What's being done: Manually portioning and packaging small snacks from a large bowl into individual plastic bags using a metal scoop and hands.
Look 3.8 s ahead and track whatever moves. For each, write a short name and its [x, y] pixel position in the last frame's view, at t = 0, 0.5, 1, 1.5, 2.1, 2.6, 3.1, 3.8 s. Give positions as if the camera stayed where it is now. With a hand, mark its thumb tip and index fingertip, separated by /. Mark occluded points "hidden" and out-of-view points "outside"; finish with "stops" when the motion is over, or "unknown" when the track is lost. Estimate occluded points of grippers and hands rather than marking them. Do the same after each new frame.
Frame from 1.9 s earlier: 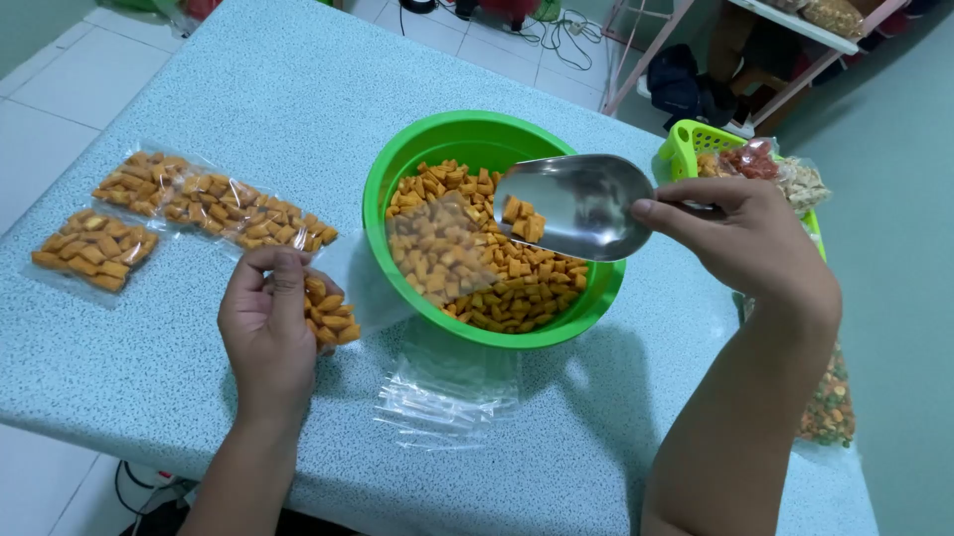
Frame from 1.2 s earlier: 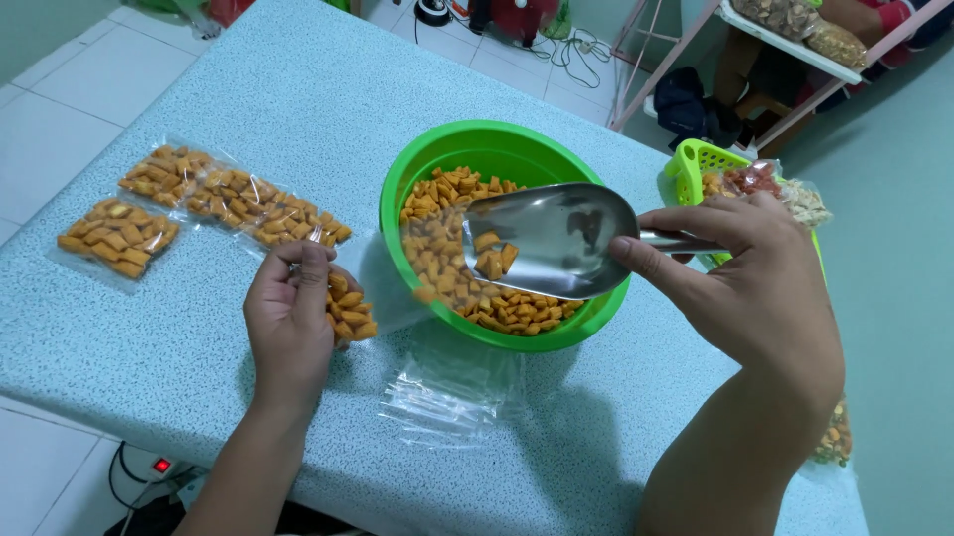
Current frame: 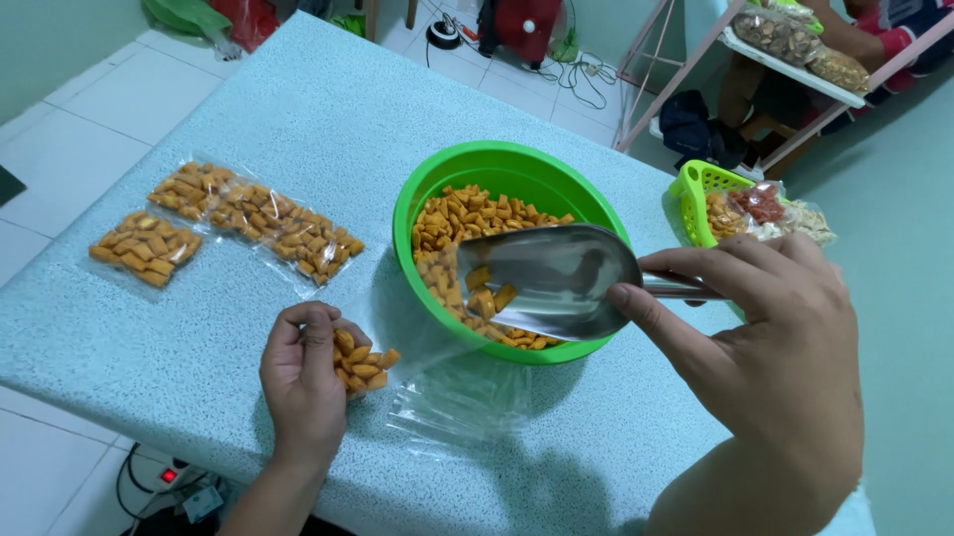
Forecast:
metal scoop: [563, 280] [554, 281] [551, 278] [608, 239] [549, 245] [531, 253] [560, 239] [566, 269]
right hand: [616, 296]/[643, 269] [609, 294]/[638, 272] [608, 297]/[637, 264] [665, 257]/[693, 230] [574, 247]/[602, 239] [565, 250]/[579, 252] [605, 241]/[610, 246] [624, 285]/[647, 254]

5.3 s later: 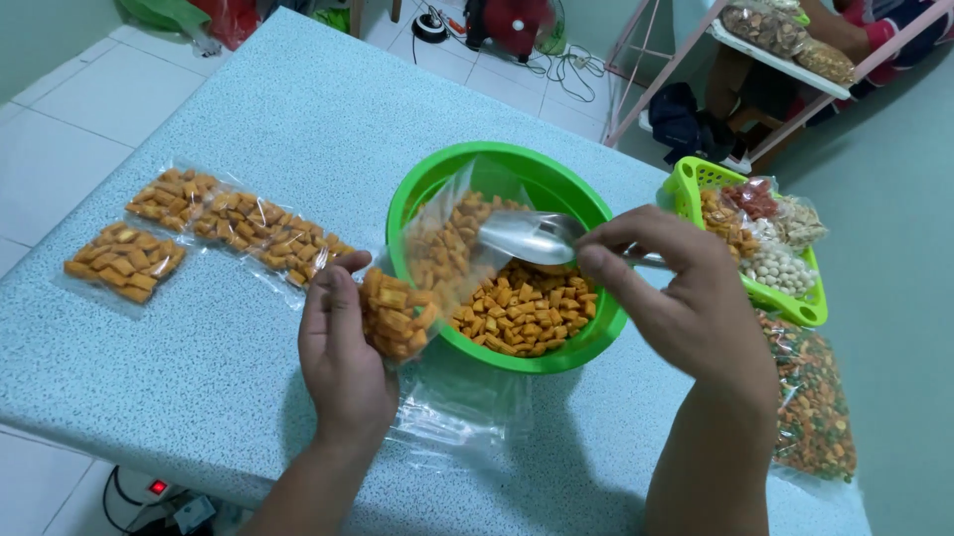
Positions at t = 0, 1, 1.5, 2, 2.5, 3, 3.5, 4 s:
clear plastic bag of orange snacks: [425, 283] [541, 314] [522, 338] [534, 200] [545, 191] [535, 192] [506, 203] [508, 217]
left hand: [336, 277]/[364, 267] [484, 445]/[479, 353] [480, 408]/[469, 359] [513, 272]/[516, 216] [520, 256]/[516, 211] [510, 249]/[512, 197] [519, 269]/[526, 213] [508, 257]/[509, 203]
right hand: [587, 255]/[574, 246] [597, 310]/[609, 295] [646, 333]/[667, 311] [567, 259]/[574, 176] [533, 262]/[534, 224] [520, 262]/[521, 223] [514, 272]/[525, 232] [659, 233]/[695, 180]

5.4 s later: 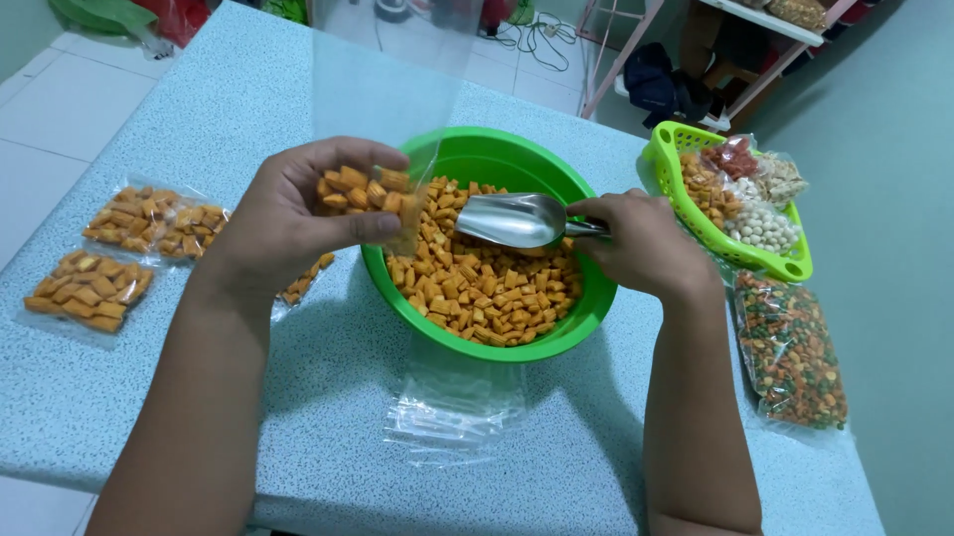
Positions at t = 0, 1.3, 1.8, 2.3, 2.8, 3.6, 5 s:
metal scoop: [520, 220] [501, 209] [500, 215] [527, 211] [616, 178] [600, 181] hidden
clear plastic bag of orange snacks: [376, 156] [397, 252] [394, 252] [373, 259] [380, 269] [381, 271] [474, 210]
left hand: [397, 231]/[403, 161] [363, 313]/[402, 273] [362, 315]/[395, 273] [328, 323]/[373, 275] [338, 323]/[387, 281] [340, 324]/[390, 285] [473, 273]/[468, 191]
right hand: [579, 241]/[568, 217] [537, 204]/[540, 187] [537, 207]/[539, 192] [576, 205]/[573, 187] [685, 188]/[693, 161] [657, 199]/[712, 167] [487, 243]/[497, 226]

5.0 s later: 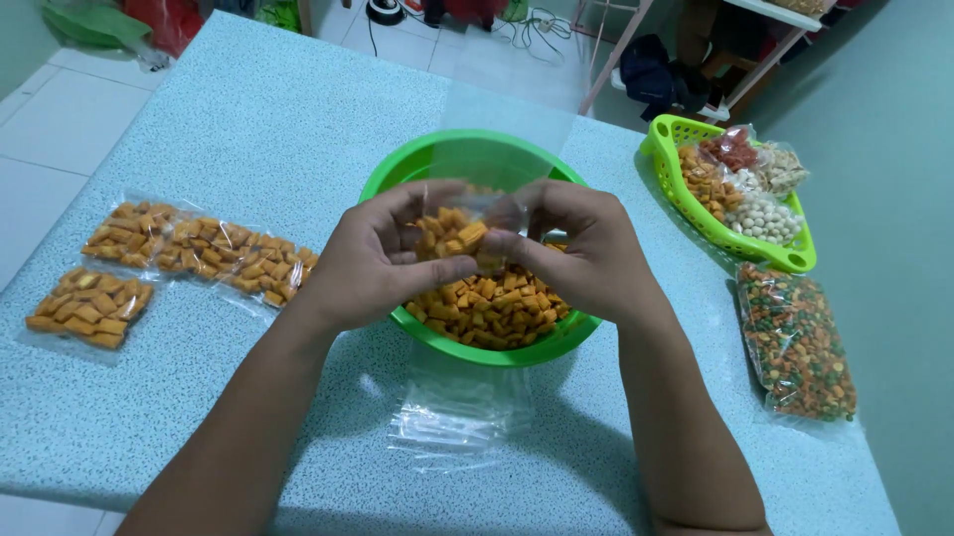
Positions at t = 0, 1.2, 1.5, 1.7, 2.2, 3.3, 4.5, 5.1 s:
clear plastic bag of orange snacks: [470, 208] [479, 195] [473, 193] [478, 193] [467, 193] [462, 190] [467, 201] [469, 198]
left hand: [471, 273]/[464, 190] [458, 223]/[473, 203] [460, 241]/[461, 199] [462, 236]/[466, 206] [461, 258]/[455, 191] [454, 227]/[460, 199] [448, 219]/[461, 194] [459, 261]/[452, 178]
right hand: [484, 242]/[493, 224] [479, 243]/[471, 213] [471, 258]/[464, 209] [477, 260]/[470, 209] [470, 286]/[463, 210] [474, 245]/[466, 216] [475, 242]/[470, 204] [477, 217]/[471, 199]

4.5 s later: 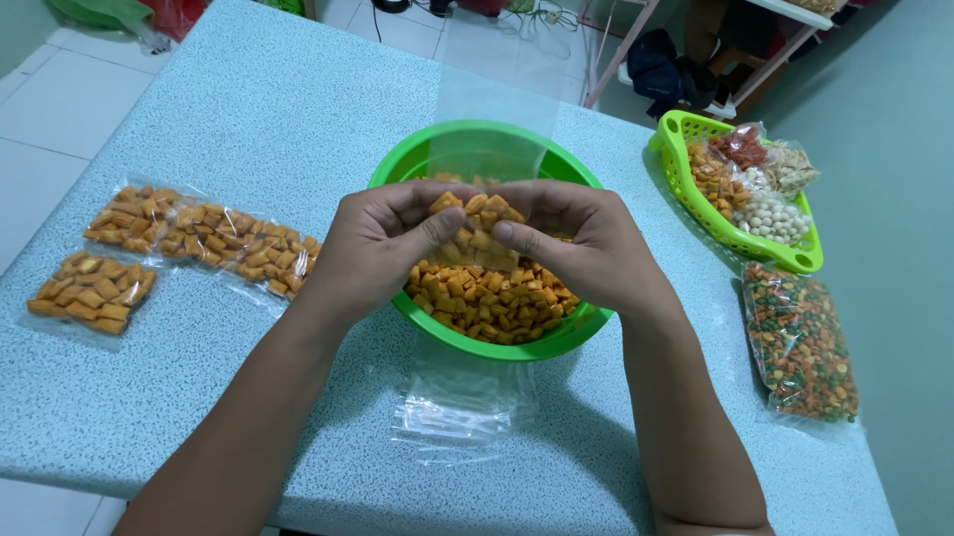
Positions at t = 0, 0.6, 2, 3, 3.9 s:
left hand: [461, 212]/[474, 187] [470, 254]/[465, 170] [461, 229]/[464, 184] [478, 256]/[469, 184] [478, 265]/[476, 193]
right hand: [488, 235]/[483, 196] [491, 210]/[484, 192] [510, 222]/[489, 206] [512, 203]/[500, 179] [492, 236]/[482, 213]

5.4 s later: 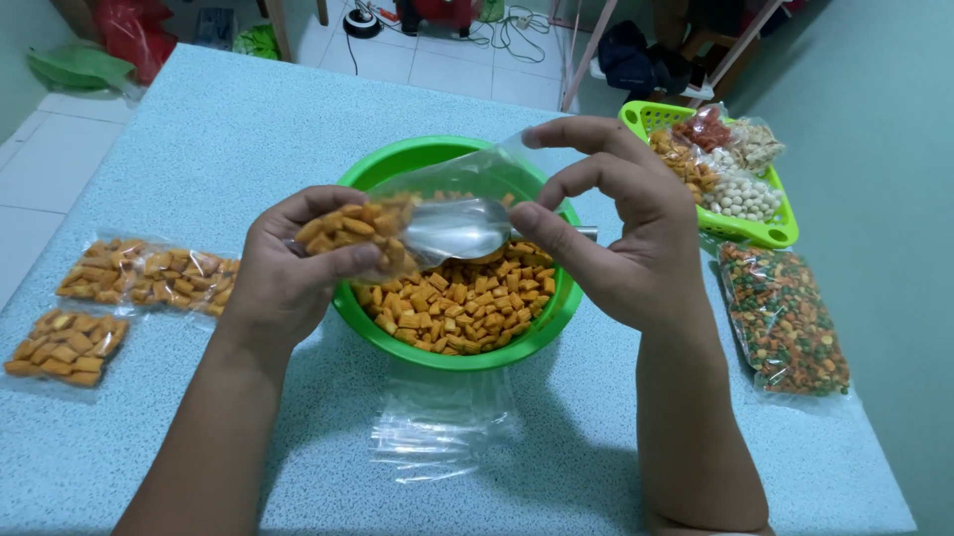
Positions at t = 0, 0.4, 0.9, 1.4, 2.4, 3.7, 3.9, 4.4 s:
metal scoop: [468, 229] [468, 229] [468, 229] [460, 225] [555, 250] [560, 183] [549, 200] [506, 250]
clear plastic bag of orange snacks: [402, 220] [382, 217] [346, 218] [350, 210] [351, 213] [326, 235] [322, 301] [347, 332]
left hand: [373, 262]/[361, 207] [317, 199]/[345, 192] [278, 170]/[316, 182] [282, 165]/[308, 181] [286, 168]/[313, 183] [259, 205]/[283, 219] [248, 283]/[280, 284] [285, 323]/[329, 321]
right hand: [520, 210]/[539, 211] [478, 270]/[461, 206] [480, 251]/[463, 223] [516, 244]/[507, 216] [585, 279]/[598, 220] [619, 190]/[627, 159] [618, 210]/[620, 168] [567, 258]/[576, 206]

